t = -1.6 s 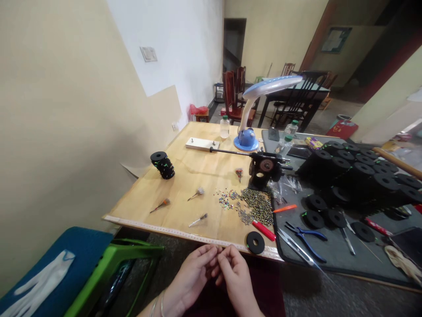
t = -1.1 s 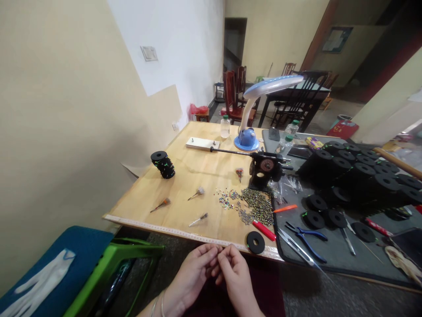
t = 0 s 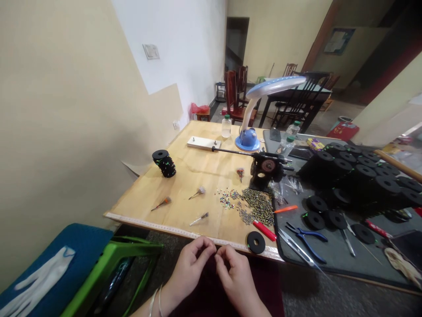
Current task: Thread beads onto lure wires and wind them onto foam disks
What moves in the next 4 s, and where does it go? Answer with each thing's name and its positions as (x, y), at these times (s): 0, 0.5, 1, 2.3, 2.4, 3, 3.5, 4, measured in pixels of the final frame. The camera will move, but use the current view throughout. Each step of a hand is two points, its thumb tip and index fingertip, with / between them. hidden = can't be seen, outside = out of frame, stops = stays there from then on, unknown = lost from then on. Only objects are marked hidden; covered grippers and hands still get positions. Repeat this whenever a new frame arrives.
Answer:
gray bead bundle with white stem: (200, 217) (200, 217) (200, 217) (203, 217) (204, 218) (212, 261) (213, 265) (214, 266)
left hand: (217, 247)/(214, 256) (195, 234)/(191, 240) (187, 231)/(185, 243) (203, 222)/(203, 212) (203, 220)/(205, 219) (220, 257)/(212, 260) (222, 261)/(213, 264) (223, 262)/(214, 265)
right hand: (218, 256)/(216, 265) (222, 246)/(219, 252) (232, 238)/(225, 236) (235, 240)/(235, 247) (238, 240)/(238, 248) (225, 251)/(227, 263) (219, 256)/(222, 266) (218, 255)/(222, 265)

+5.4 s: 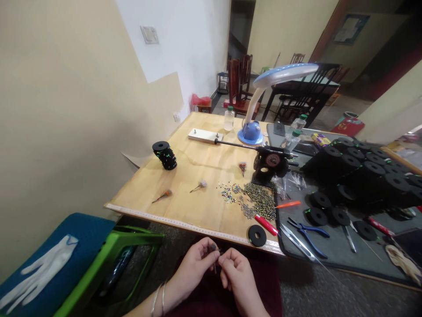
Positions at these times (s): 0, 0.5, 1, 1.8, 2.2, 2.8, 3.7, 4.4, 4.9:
left hand: (221, 252)/(216, 255) (222, 254)/(217, 257) (223, 253)/(217, 258) (221, 247)/(217, 253) (220, 246)/(215, 251) (220, 246)/(215, 252) (222, 253)/(219, 257) (222, 263)/(220, 264) (217, 264)/(219, 265)
right hand: (218, 253)/(222, 266) (223, 247)/(225, 257) (220, 249)/(223, 257) (223, 247)/(225, 258) (218, 251)/(222, 265) (218, 251)/(221, 265) (225, 243)/(225, 254) stops

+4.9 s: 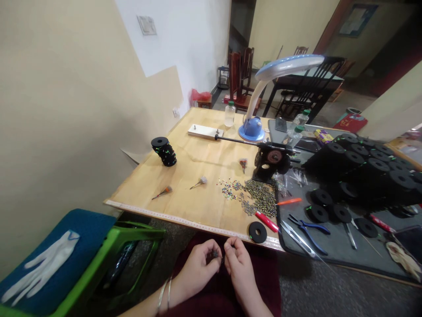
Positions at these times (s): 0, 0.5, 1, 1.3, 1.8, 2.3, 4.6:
gray bead bundle with white stem: (213, 254) (210, 249) (207, 239) (196, 229) (205, 243) (203, 235) (205, 213)
orange bead bundle on wires: (164, 191) (164, 191) (164, 191) (164, 191) (164, 191) (164, 191) (167, 203)
left hand: (218, 260)/(219, 261) (221, 251)/(220, 256) (215, 241)/(219, 244) (205, 229)/(208, 233) (223, 244)/(221, 248) (220, 236)/(214, 243) (172, 206)/(174, 204)
right hand: (227, 241)/(227, 250) (224, 245)/(224, 249) (224, 264)/(226, 267) (227, 256)/(230, 261) (223, 250)/(226, 260) (246, 238)/(240, 231) unknown

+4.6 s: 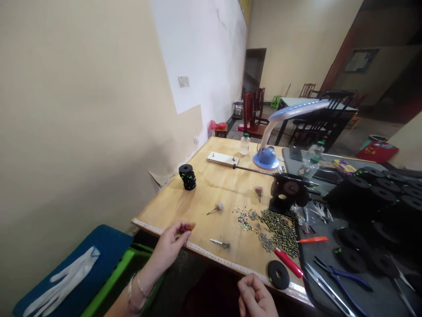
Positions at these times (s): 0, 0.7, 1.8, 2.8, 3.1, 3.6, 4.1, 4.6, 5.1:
orange bead bundle on wires: (187, 228) (229, 291) (222, 285) (224, 287) (225, 288) (224, 287) (224, 286) (224, 288) (226, 290)
left hand: (190, 232)/(192, 230) (238, 296)/(227, 299) (235, 290)/(229, 293) (238, 290)/(231, 297) (240, 292)/(234, 300) (237, 293)/(232, 298) (236, 292)/(231, 297) (237, 293)/(231, 298) (241, 294)/(234, 302)

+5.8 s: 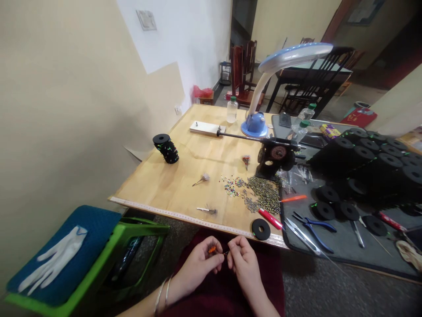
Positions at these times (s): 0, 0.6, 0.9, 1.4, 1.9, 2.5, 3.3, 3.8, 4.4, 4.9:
orange bead bundle on wires: (212, 249) (209, 250) (206, 245) (203, 236) (199, 243) (204, 236) (203, 239) (200, 247) (176, 191) (174, 192)
left hand: (226, 255)/(220, 256) (221, 254)/(221, 258) (220, 248)/(222, 250) (213, 233)/(216, 236) (213, 244)/(215, 247) (222, 238)/(217, 245) (222, 242)/(216, 250) (216, 242)/(215, 253) (179, 198)/(179, 188) (207, 211)/(215, 207)
right hand: (230, 240)/(231, 250) (225, 243)/(227, 254) (221, 250)/(223, 256) (229, 263)/(230, 266) (228, 248)/(232, 255) (224, 251)/(226, 260) (230, 244)/(223, 245) (213, 248)/(217, 256) (249, 236)/(250, 245) (264, 241)/(265, 248)

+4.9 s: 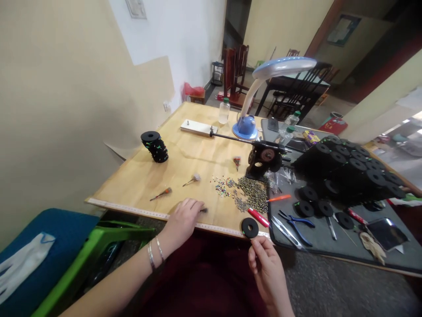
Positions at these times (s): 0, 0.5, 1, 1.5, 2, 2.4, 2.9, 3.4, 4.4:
gray bead bundle with white stem: (202, 210) (207, 240) (214, 252) (214, 251) (213, 253) (211, 252) (209, 249) (209, 247) (213, 251)
left hand: (198, 212)/(206, 207) (211, 235)/(210, 238) (221, 249)/(213, 251) (221, 250)/(213, 252) (221, 248)/(216, 251) (219, 245)/(214, 249) (217, 245)/(212, 249) (216, 247)/(213, 250) (219, 253)/(217, 254)
right hand: (253, 239)/(254, 245) (226, 240)/(227, 250) (220, 242)/(222, 250) (217, 241)/(220, 249) (218, 242)/(220, 250) (219, 243)/(221, 253) (213, 250)/(218, 262) (212, 250)/(218, 262) (224, 241)/(225, 249)

